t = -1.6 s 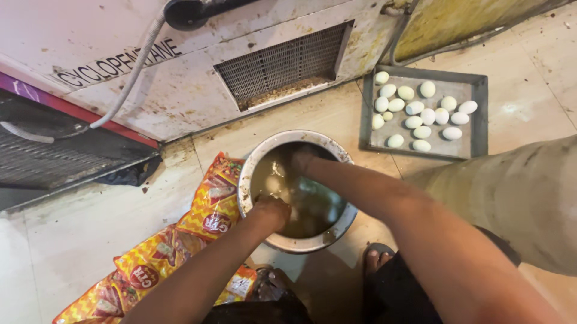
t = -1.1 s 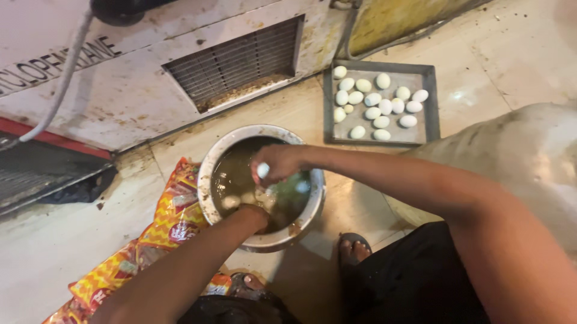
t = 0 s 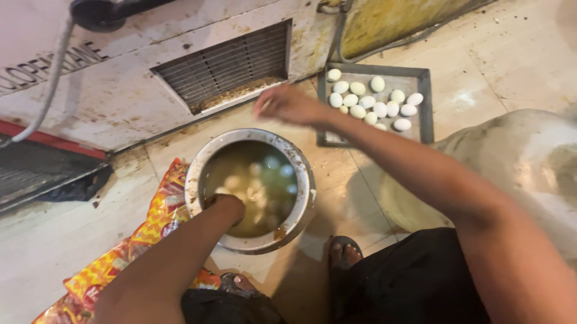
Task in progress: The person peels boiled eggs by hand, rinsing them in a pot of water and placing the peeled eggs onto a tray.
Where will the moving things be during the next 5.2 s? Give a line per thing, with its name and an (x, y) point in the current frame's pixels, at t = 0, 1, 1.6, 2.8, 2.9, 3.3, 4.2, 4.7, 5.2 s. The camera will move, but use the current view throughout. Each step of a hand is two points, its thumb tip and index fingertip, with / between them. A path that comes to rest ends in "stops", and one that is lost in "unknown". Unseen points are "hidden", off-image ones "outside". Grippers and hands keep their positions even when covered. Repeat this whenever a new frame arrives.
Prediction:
left hand: (239, 218)/(238, 215) (250, 198)/(248, 191) (233, 202)/(232, 191) (238, 157)/(249, 151) (241, 157)/(248, 149) (246, 164)/(248, 149) (243, 168)/(239, 155) (244, 167)/(243, 152) (244, 167)/(248, 151)
right hand: (263, 121)/(260, 118) (262, 215)/(260, 215) (266, 226)/(265, 229) (251, 163)/(240, 153) (250, 165)/(239, 153) (255, 160)/(243, 151) stops

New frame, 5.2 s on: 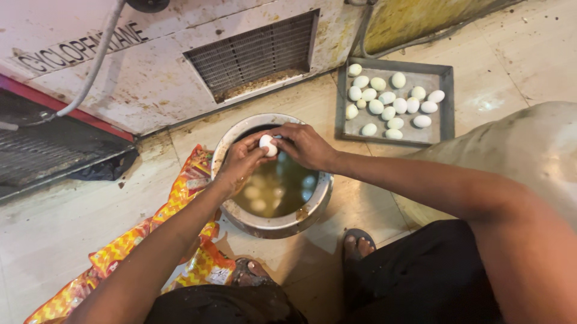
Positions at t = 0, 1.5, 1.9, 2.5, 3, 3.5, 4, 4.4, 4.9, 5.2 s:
boiled egg: (268, 145) hidden hidden (261, 155) (255, 159) (258, 159) (258, 157) (259, 156) (252, 153) (255, 143)

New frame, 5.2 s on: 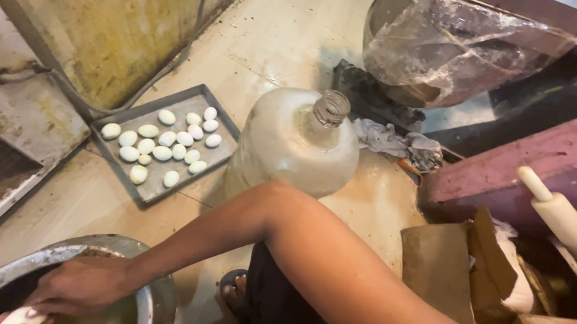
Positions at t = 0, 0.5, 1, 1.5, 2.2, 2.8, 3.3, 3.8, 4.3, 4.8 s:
boiled egg: (23, 318) outside outside outside outside outside outside outside outside outside
right hand: (40, 318)/(26, 311) (49, 322)/(39, 316) (42, 308)/(45, 303) outside outside outside/(29, 320) outside outside outside outside

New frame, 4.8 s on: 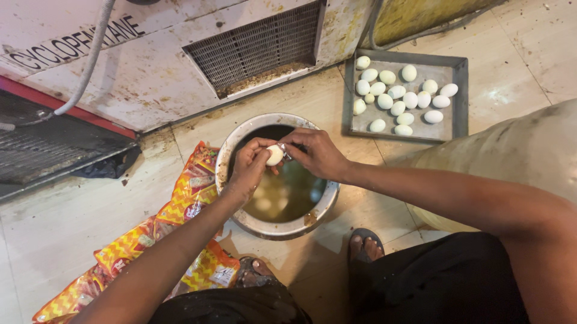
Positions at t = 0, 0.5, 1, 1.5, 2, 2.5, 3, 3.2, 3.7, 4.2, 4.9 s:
boiled egg: (274, 155) (274, 154) (268, 150) (271, 147) (274, 149) (272, 148) (274, 150) (273, 149) (278, 143) (283, 148) (277, 145)
left hand: (269, 150)/(277, 144) (272, 149)/(279, 145) (261, 145)/(270, 138) (266, 142)/(270, 135) (267, 142)/(273, 136) (270, 141)/(271, 136) (269, 140)/(273, 130) (266, 143)/(275, 134) (273, 138)/(275, 133) (277, 144)/(281, 139) (273, 148)/(277, 136)
right hand: (285, 149)/(280, 143) (286, 152)/(283, 146) (290, 144)/(292, 142) (279, 154)/(277, 139) (284, 149)/(279, 140) (284, 147)/(279, 137) (292, 136)/(290, 133) (299, 132)/(294, 127) (288, 142)/(276, 133) (293, 137)/(285, 132) (285, 141)/(281, 136)

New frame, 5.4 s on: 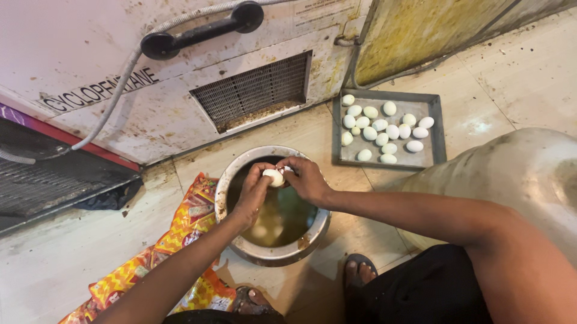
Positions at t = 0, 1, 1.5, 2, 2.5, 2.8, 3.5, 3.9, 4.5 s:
boiled egg: (273, 177) (261, 177) (266, 179) (267, 180) (267, 185) (268, 189) (269, 197) (262, 187) (265, 189)
left hand: (271, 178)/(273, 170) (253, 163)/(266, 170) (256, 162)/(273, 173) (263, 161)/(270, 175) (268, 195)/(261, 195) (269, 202)/(264, 203) (248, 168)/(274, 180) (243, 165)/(270, 177) (254, 170)/(270, 182)
right hand: (283, 172)/(278, 168) (282, 186)/(279, 178) (277, 181)/(267, 171) (277, 179)/(268, 165) (285, 201)/(279, 186) (282, 213)/(284, 204) (273, 206)/(264, 191) (275, 193)/(266, 180) (275, 185)/(274, 181)

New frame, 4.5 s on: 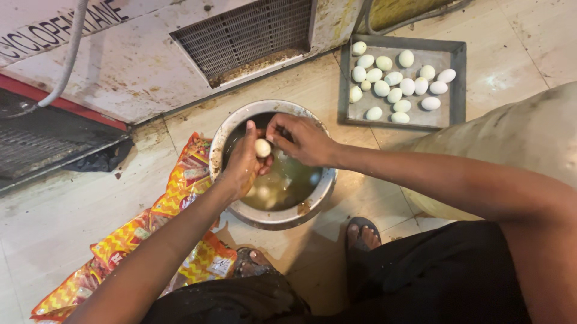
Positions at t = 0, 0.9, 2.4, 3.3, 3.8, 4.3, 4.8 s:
boiled egg: (262, 148) (327, 61) (358, 104) stops
boiled egg: hidden hidden hidden (282, 189) (265, 145) stops
left hand: (250, 126)/(269, 140) (294, 142)/(288, 138) (270, 159)/(274, 152) (261, 137)/(263, 136) (255, 137)/(269, 134) (271, 150)/(257, 124) (266, 154)/(256, 124)
right hand: (274, 143)/(273, 138) (317, 79)/(323, 57) (299, 196)/(297, 193) (288, 196)/(280, 189) (267, 138)/(258, 132) (270, 136)/(263, 128) (271, 135)/(264, 126)

